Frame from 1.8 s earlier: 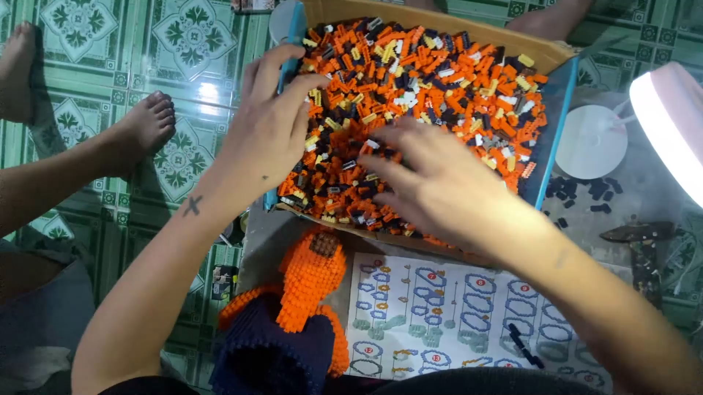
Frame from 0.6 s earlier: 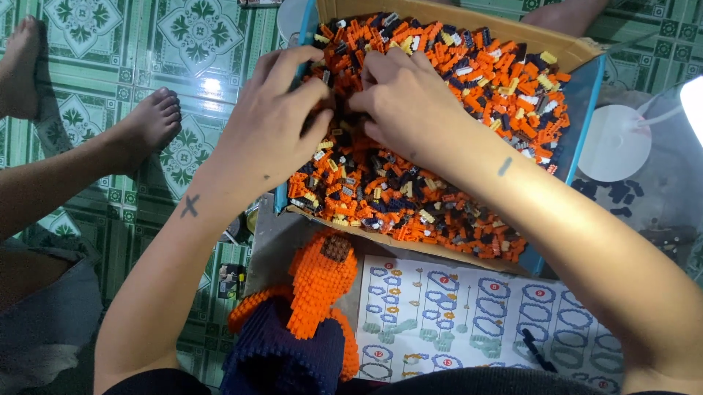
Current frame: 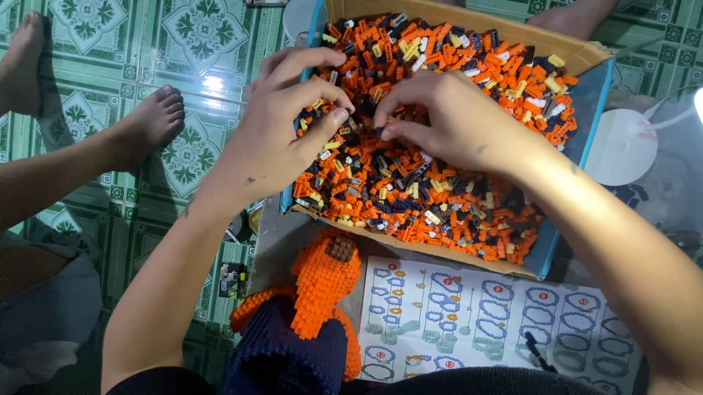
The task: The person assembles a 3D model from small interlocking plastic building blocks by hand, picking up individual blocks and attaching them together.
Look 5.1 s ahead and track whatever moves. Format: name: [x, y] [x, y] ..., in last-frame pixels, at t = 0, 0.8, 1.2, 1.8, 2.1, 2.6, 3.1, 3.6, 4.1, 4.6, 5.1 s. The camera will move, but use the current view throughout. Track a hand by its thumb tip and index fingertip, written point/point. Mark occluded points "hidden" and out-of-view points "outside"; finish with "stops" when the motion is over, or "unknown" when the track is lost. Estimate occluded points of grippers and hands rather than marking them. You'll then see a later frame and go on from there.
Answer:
left hand: [339, 118]/[341, 114] [357, 113]/[358, 95] [340, 135]/[348, 121] [349, 155]/[355, 147] [345, 153]/[346, 154] [350, 138]/[348, 130] [349, 150]/[354, 141] [353, 158]/[363, 147] [363, 158]/[374, 150] [363, 181]/[365, 169] [353, 203]/[373, 184]
right hand: [392, 135]/[383, 127] [593, 265]/[609, 266] [587, 254]/[603, 265] [545, 267]/[563, 266] [404, 183]/[401, 172] [394, 174]/[405, 173] [420, 180]/[411, 166] [435, 180]/[424, 166] [402, 206]/[402, 192] [449, 214]/[445, 203] [406, 206]/[393, 168]

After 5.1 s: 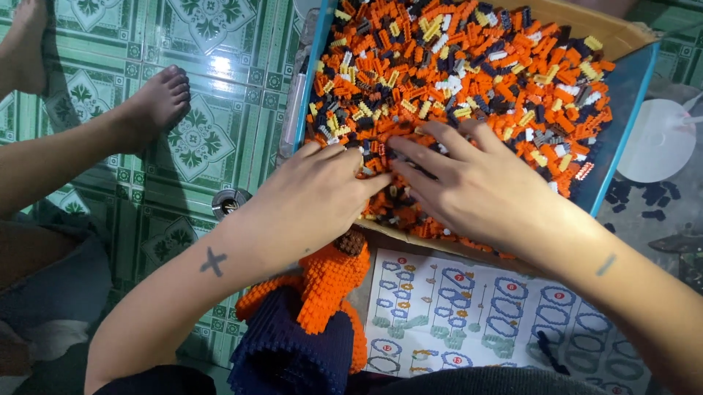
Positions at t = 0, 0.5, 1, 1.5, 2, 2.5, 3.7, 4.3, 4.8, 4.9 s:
long navy block: hidden hidden hidden [390, 148] [315, 119] [281, 89] hidden [252, 62] [260, 82] [277, 98]
left hand: [361, 195]/[382, 174] [376, 147]/[372, 152] [375, 144]/[374, 146] [375, 152]/[380, 148] [311, 115]/[308, 133] [283, 74]/[278, 109] [350, 134]/[354, 127] [255, 44]/[265, 68] [267, 64]/[272, 95] [279, 74]/[284, 100]
right hand: [416, 198]/[404, 158] [452, 198]/[447, 169] [428, 177]/[442, 164] [438, 176]/[437, 155] [390, 139]/[402, 139] [387, 136]/[393, 133] [389, 148]/[385, 148] [360, 156]/[349, 146] [361, 153]/[341, 150] [366, 160]/[348, 149]

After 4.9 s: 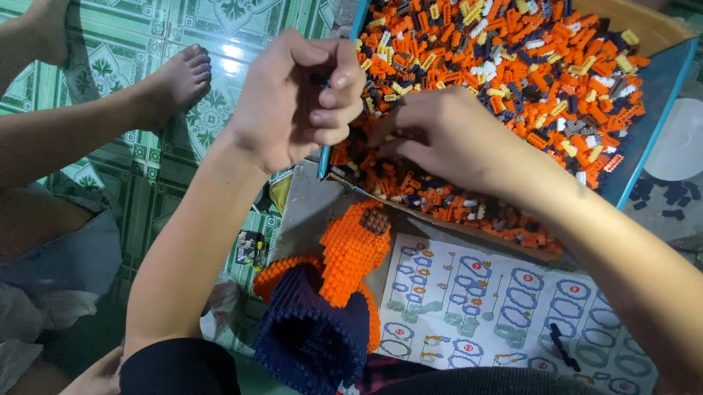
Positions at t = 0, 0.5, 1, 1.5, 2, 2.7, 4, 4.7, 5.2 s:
long navy block: [320, 80] [373, 127] [411, 137] hidden hidden hidden hidden hidden hidden
small orange block: hidden [360, 144] [400, 156] [416, 158] hidden hidden hidden hidden hidden
left hand: [322, 56]/[327, 82] [364, 63]/[433, 109] [431, 78]/[470, 106] [450, 78]/[487, 112] [455, 133]/[462, 133] [443, 180]/[441, 172] [396, 116]/[393, 130] [408, 170]/[409, 169] [403, 143]/[398, 142]
right hand: [394, 150]/[377, 139] [481, 154]/[470, 154] [443, 159]/[434, 126] [445, 142]/[440, 131] [566, 160]/[567, 191] [519, 196]/[553, 201] [434, 190]/[428, 183] [474, 180]/[464, 166] [617, 162]/[593, 181]

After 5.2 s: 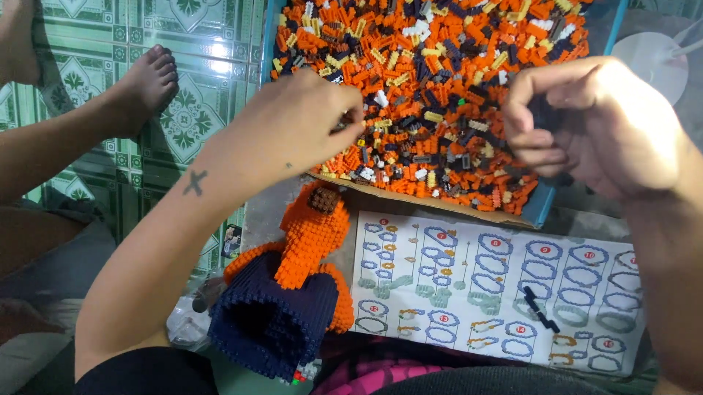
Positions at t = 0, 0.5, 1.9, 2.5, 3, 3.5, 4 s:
handful of navy blocks: [546, 114] hidden hidden hidden hidden [513, 106] [517, 125]
left hand: [350, 119]/[347, 118] [342, 127]/[349, 118] [323, 90]/[312, 118] [312, 143]/[301, 143] [314, 134]/[324, 134] [317, 136]/[321, 133] [327, 129]/[336, 125]
right hand: [558, 107]/[536, 132] [511, 108]/[530, 156] [379, 145]/[395, 162] [392, 130]/[389, 124] [381, 130]/[374, 118] [454, 137]/[443, 127] [513, 111]/[503, 125]

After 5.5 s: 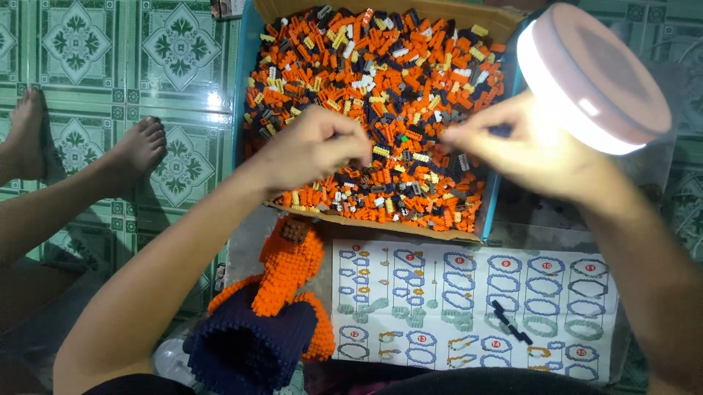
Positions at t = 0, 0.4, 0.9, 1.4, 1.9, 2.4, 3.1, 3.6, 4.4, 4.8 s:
handful of navy blocks: [500, 131] [490, 133] [478, 135] [479, 113] [480, 90] [481, 66] [465, 41] [455, 26] [459, 48] [467, 51]
handful of navy blocks: hidden hidden [347, 125] [351, 100] [354, 76] [357, 55] [337, 1] [323, 25] [314, 31] [308, 35]
left hand: [366, 152]/[363, 169] [390, 137]/[394, 131] [385, 137]/[390, 139] [364, 85]/[327, 119] [380, 62]/[379, 66] [377, 64]/[380, 68] outside/[351, 16] [327, 2]/[339, 21] [388, 17]/[391, 17] [317, 2]/[326, 33]
right hand: [450, 138]/[451, 143] [423, 149]/[424, 140] [444, 157]/[427, 153] [480, 62]/[515, 106] [440, 80]/[447, 72] [471, 48]/[468, 66] [411, 50]/[414, 41] [413, 43]/[413, 48] [448, 34]/[449, 55] [448, 6]/[463, 50]

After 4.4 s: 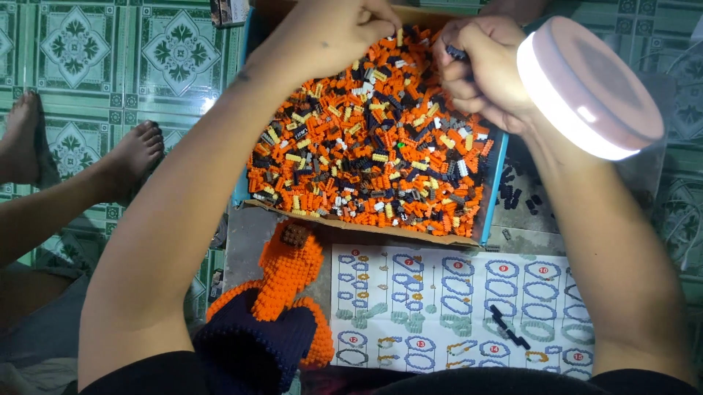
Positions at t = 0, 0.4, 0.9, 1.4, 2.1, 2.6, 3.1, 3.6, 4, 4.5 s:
handful of navy blocks: [458, 55] [466, 59] [467, 62] [462, 67] hidden hidden [449, 73] hidden hidden hidden
handful of navy blocks: [314, 37] [309, 41] hidden hidden hidden hidden [233, 17] [253, 60] [268, 93] [286, 132]
left hand: [388, 23]/[390, 24] [318, 7]/[327, 39] [304, 46]/[308, 42] [316, 51]/[318, 50] [310, 44]/[291, 71] [303, 62]/[300, 63] outside/[237, 26] [295, 90]/[287, 88] [289, 85]/[293, 83] [321, 140]/[325, 125]
right hand: [447, 41]/[448, 62] [448, 14]/[462, 58] [448, 22]/[455, 59] [442, 27]/[452, 68] [430, 36]/[450, 85] [424, 41]/[420, 82] [419, 29]/[440, 74] [331, 111]/[325, 96] [334, 112]/[322, 100] [391, 174]/[389, 167]

